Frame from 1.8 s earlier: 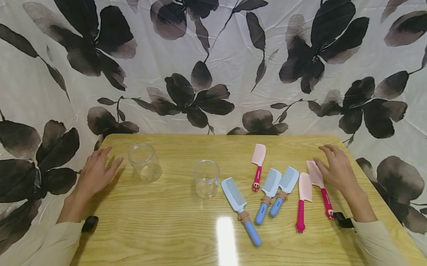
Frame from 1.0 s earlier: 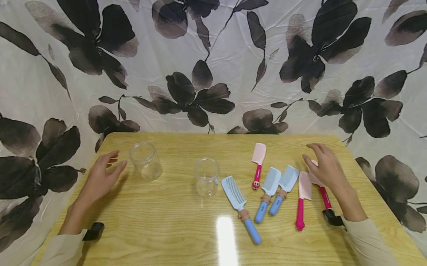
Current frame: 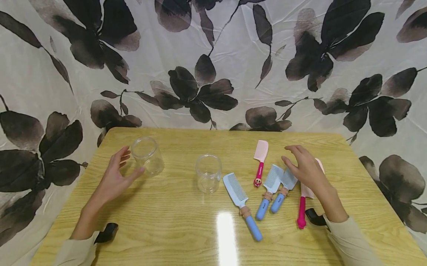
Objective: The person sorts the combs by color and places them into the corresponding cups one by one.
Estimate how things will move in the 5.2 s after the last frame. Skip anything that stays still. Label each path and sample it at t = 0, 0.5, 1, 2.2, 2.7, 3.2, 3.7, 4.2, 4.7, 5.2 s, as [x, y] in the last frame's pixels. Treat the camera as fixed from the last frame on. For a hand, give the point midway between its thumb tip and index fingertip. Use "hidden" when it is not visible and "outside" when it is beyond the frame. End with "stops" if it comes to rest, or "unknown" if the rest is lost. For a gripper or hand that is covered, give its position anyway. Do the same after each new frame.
light blue comb with bear handle: [243, 207] [243, 207] [243, 207] [242, 205] [244, 205] [248, 200] [249, 196] [248, 186] [246, 174] [232, 170]
left hand: [131, 157] [135, 153] [139, 153] stops
right hand: [276, 153] [261, 160] [247, 172] [227, 200] [229, 197] [236, 188] [239, 182] [242, 176] [243, 168] [229, 164]

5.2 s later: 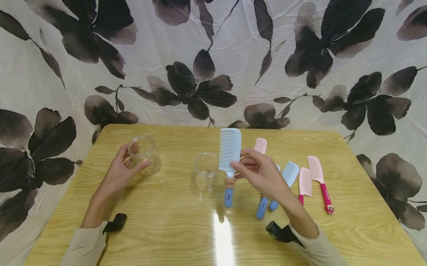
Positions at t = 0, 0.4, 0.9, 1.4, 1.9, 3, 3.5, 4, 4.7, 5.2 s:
light blue comb with bear handle: [230, 169] [215, 169] [194, 168] [175, 165] [170, 152] [168, 124] [158, 127] [154, 132] [146, 135] [148, 143]
right hand: [227, 164] [212, 163] [191, 161] [171, 157] [168, 147] [167, 123] [157, 125] [152, 130] [145, 131] [145, 135]

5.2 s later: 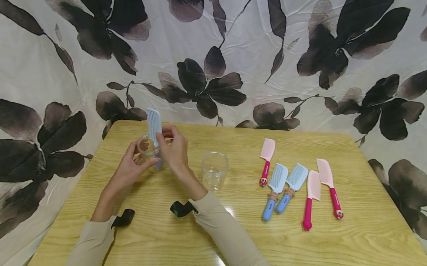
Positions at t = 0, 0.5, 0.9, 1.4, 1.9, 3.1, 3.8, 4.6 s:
right hand: [154, 131] [156, 131] [158, 132] [169, 134] [190, 136] [239, 149] [262, 162] [270, 175]

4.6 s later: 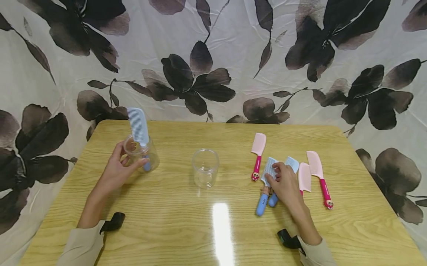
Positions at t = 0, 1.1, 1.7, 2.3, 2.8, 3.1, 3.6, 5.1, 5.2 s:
light blue comb with bear handle: [267, 185] [266, 184] [268, 181] [258, 177] [246, 175] [237, 175] [220, 175] [176, 155] [174, 153]
right hand: [262, 170] [264, 165] [267, 161] [256, 159] [244, 156] [235, 156] [217, 155] [180, 139] [178, 138]

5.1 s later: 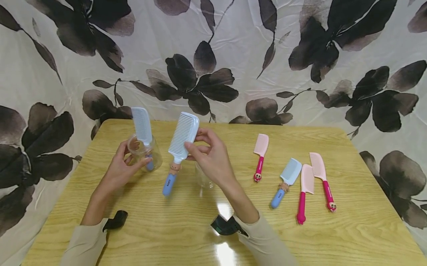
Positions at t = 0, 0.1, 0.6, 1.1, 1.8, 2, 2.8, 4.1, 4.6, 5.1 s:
light blue comb with bear handle: [179, 155] [177, 153] [171, 142] [167, 128] [160, 123] [155, 124] [142, 133] [135, 136] [136, 139] [137, 143]
right hand: [183, 139] [181, 138] [177, 130] [175, 120] [166, 116] [160, 117] [144, 124] [130, 131] [132, 135] [144, 136]

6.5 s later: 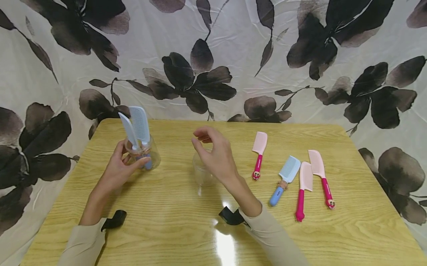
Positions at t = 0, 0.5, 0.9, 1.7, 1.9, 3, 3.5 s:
right hand: [188, 137] [212, 140] [226, 144] [250, 152] [255, 155] [280, 169] [281, 167]

